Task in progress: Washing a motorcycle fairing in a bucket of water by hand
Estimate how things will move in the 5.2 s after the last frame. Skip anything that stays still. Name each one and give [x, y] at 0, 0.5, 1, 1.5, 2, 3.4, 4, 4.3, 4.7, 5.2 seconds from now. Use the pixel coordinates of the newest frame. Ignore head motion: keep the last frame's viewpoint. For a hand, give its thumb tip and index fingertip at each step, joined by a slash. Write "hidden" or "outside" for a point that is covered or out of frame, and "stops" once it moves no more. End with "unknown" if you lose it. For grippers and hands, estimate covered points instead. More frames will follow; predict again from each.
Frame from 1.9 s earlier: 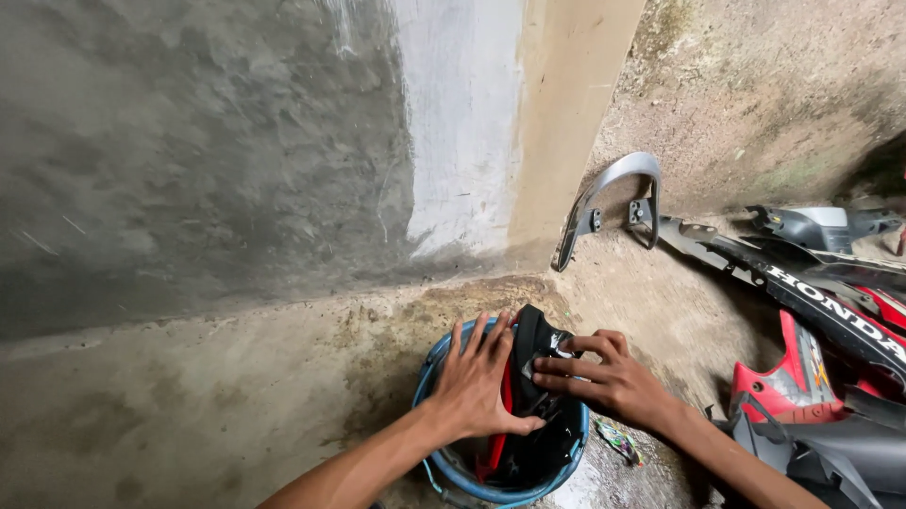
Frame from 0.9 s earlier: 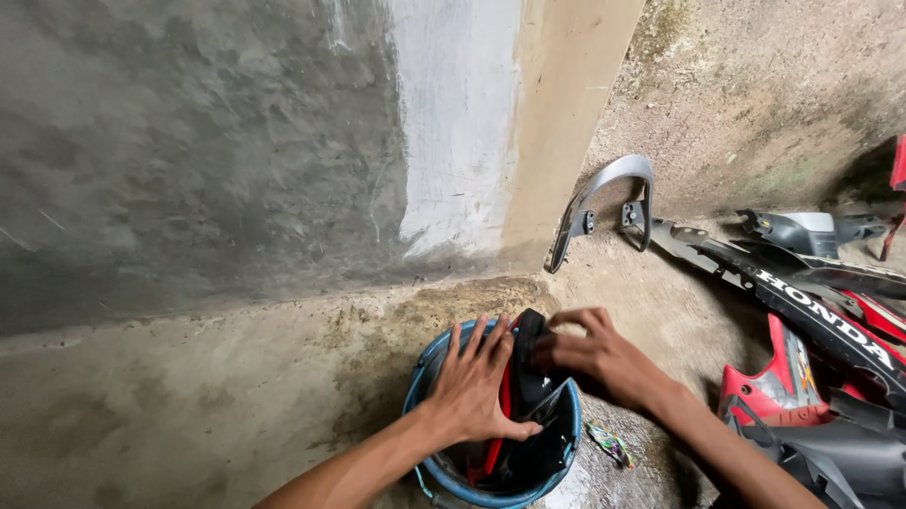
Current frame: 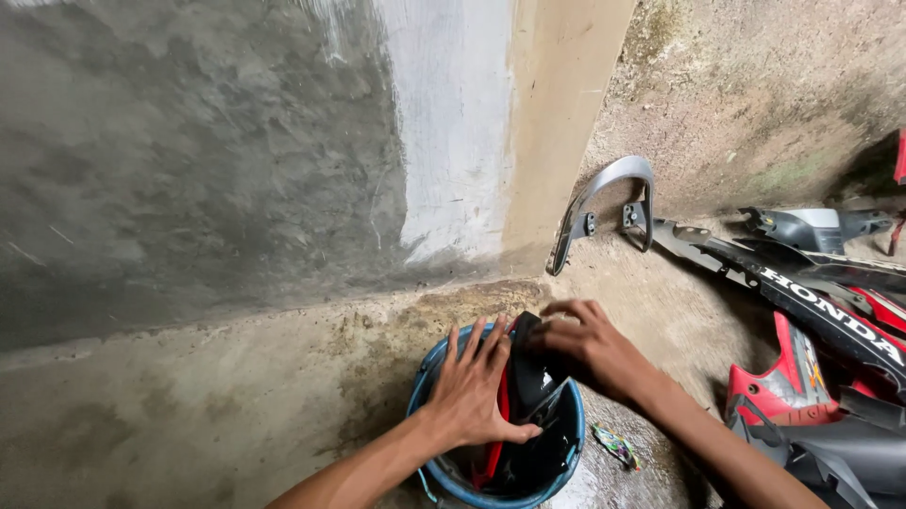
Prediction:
right hand: [541, 362]/[529, 344] [545, 363]/[531, 345] [549, 356]/[533, 337] [551, 367]/[535, 353] [550, 388]/[531, 374] [546, 362]/[530, 342] [545, 400]/[526, 381] [551, 345]/[534, 326] stops

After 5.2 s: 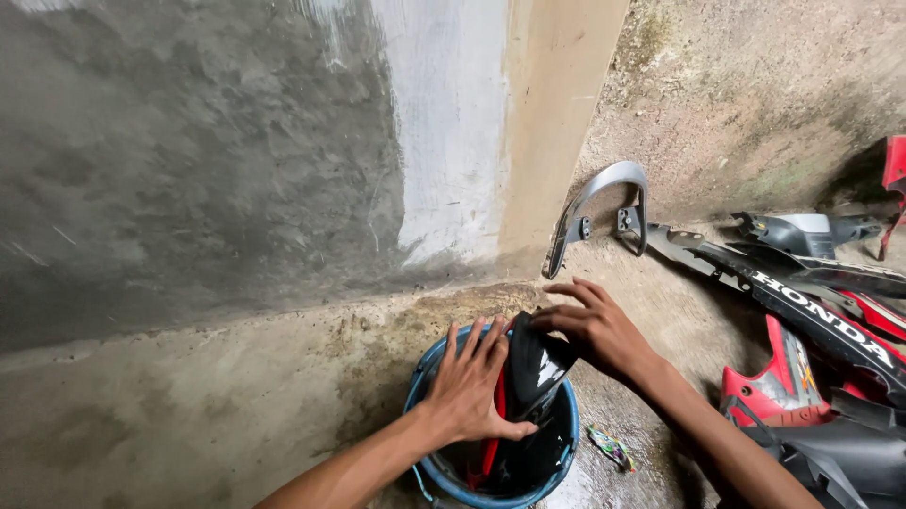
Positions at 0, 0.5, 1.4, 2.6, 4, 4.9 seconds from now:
small piece of sandpaper: hidden hidden [552, 345] [536, 375] [554, 345] [559, 334]
right hand: [546, 341]/[531, 328] [546, 343]/[529, 325] [569, 371]/[547, 349] [543, 411]/[530, 382] [565, 371]/[548, 353] [571, 362]/[554, 338]

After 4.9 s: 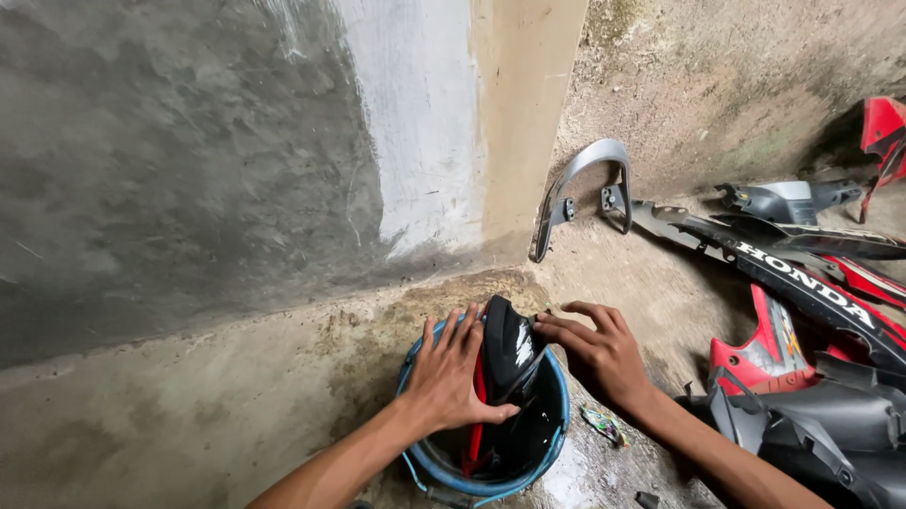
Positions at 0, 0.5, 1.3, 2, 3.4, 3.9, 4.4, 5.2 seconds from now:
small piece of sandpaper: [541, 320] [541, 318] [508, 374] [539, 323] [532, 332] [536, 328] [531, 334] [516, 363]
right hand: [554, 346]/[536, 324] [553, 346]/[535, 323] [526, 403]/[503, 380] [551, 346]/[532, 330] [542, 350]/[529, 343] [547, 342]/[532, 337] [543, 354]/[527, 342] [529, 390]/[516, 373]

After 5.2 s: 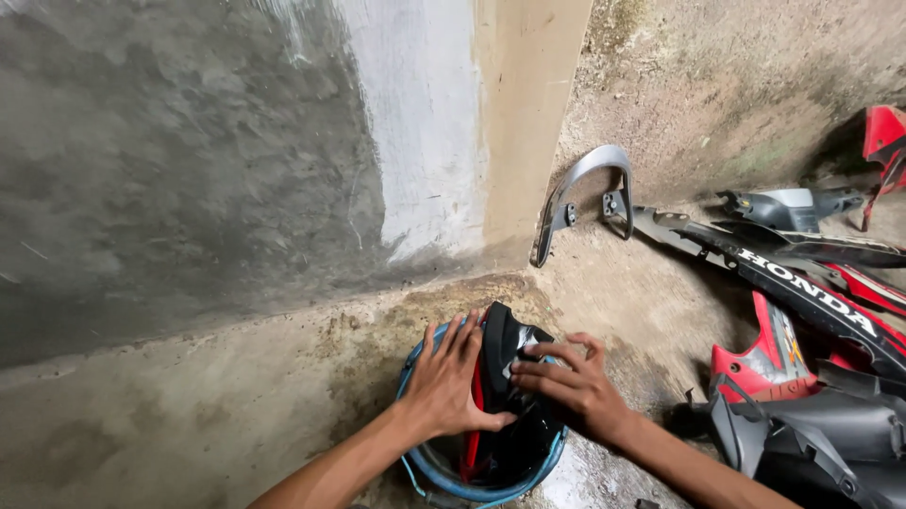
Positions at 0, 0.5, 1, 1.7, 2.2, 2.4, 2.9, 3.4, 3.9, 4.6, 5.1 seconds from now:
small piece of sandpaper: [515, 369] [510, 376] [508, 372] [534, 337] [526, 345] [492, 389] [493, 386] [494, 385] [500, 384] [540, 331] [537, 334]
right hand: [528, 397]/[515, 379] [519, 395]/[506, 384] [513, 398]/[504, 381] [539, 356]/[527, 342] [533, 366]/[522, 351] [507, 414]/[491, 393] [511, 414]/[495, 390] [508, 415]/[493, 393] [516, 412]/[501, 393] [558, 341]/[536, 332] [548, 348]/[532, 339]

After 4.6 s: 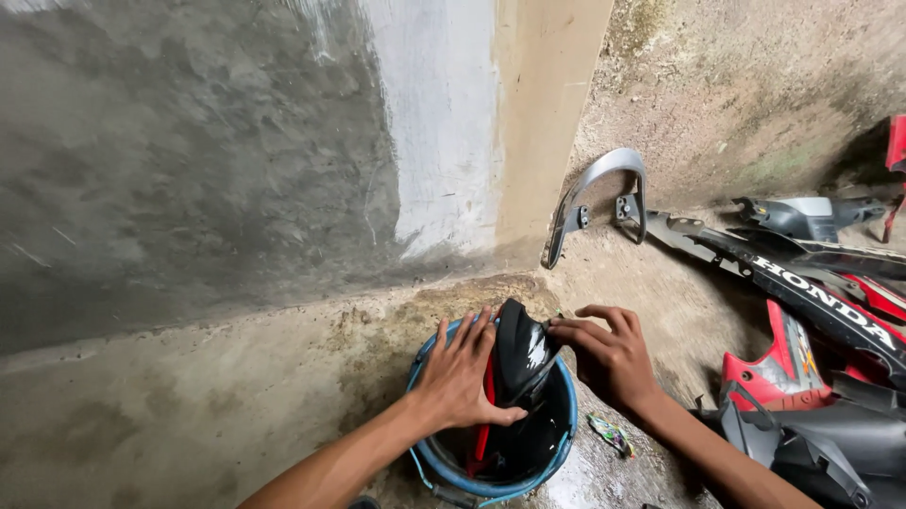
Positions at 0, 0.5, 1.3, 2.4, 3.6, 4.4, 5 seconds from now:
small piece of sandpaper: [553, 328] [550, 331] [514, 383] [522, 366] [536, 345] [514, 377] [537, 339]
left hand: [522, 419]/[496, 322] [520, 419]/[496, 322] [510, 424]/[491, 322] [520, 418]/[533, 310] [500, 424]/[530, 310] stops
right hand: [571, 339]/[549, 329] [561, 346]/[545, 336] [528, 415]/[511, 392] [544, 401]/[524, 373] [551, 379]/[536, 353] [544, 412]/[518, 381] [555, 372]/[538, 346]

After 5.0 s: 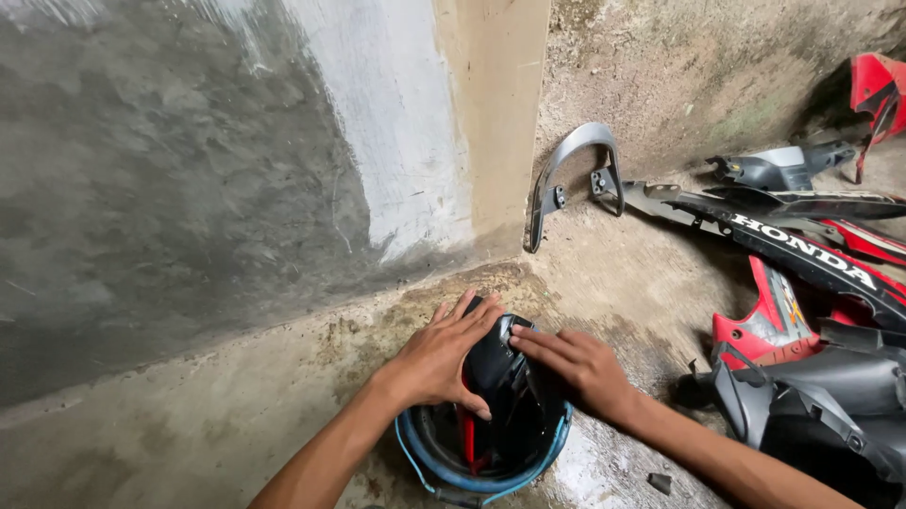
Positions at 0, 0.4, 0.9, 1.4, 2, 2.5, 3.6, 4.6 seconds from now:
small piece of sandpaper: [512, 332] [498, 360] [505, 356] [511, 345] [506, 348] [507, 350] [491, 375] [480, 383]
right hand: [534, 364]/[514, 340] [519, 391]/[498, 366] [526, 374]/[504, 364] [531, 378]/[511, 350] [521, 377]/[505, 354] [524, 377]/[507, 357] [523, 409]/[495, 380] [507, 416]/[484, 392]

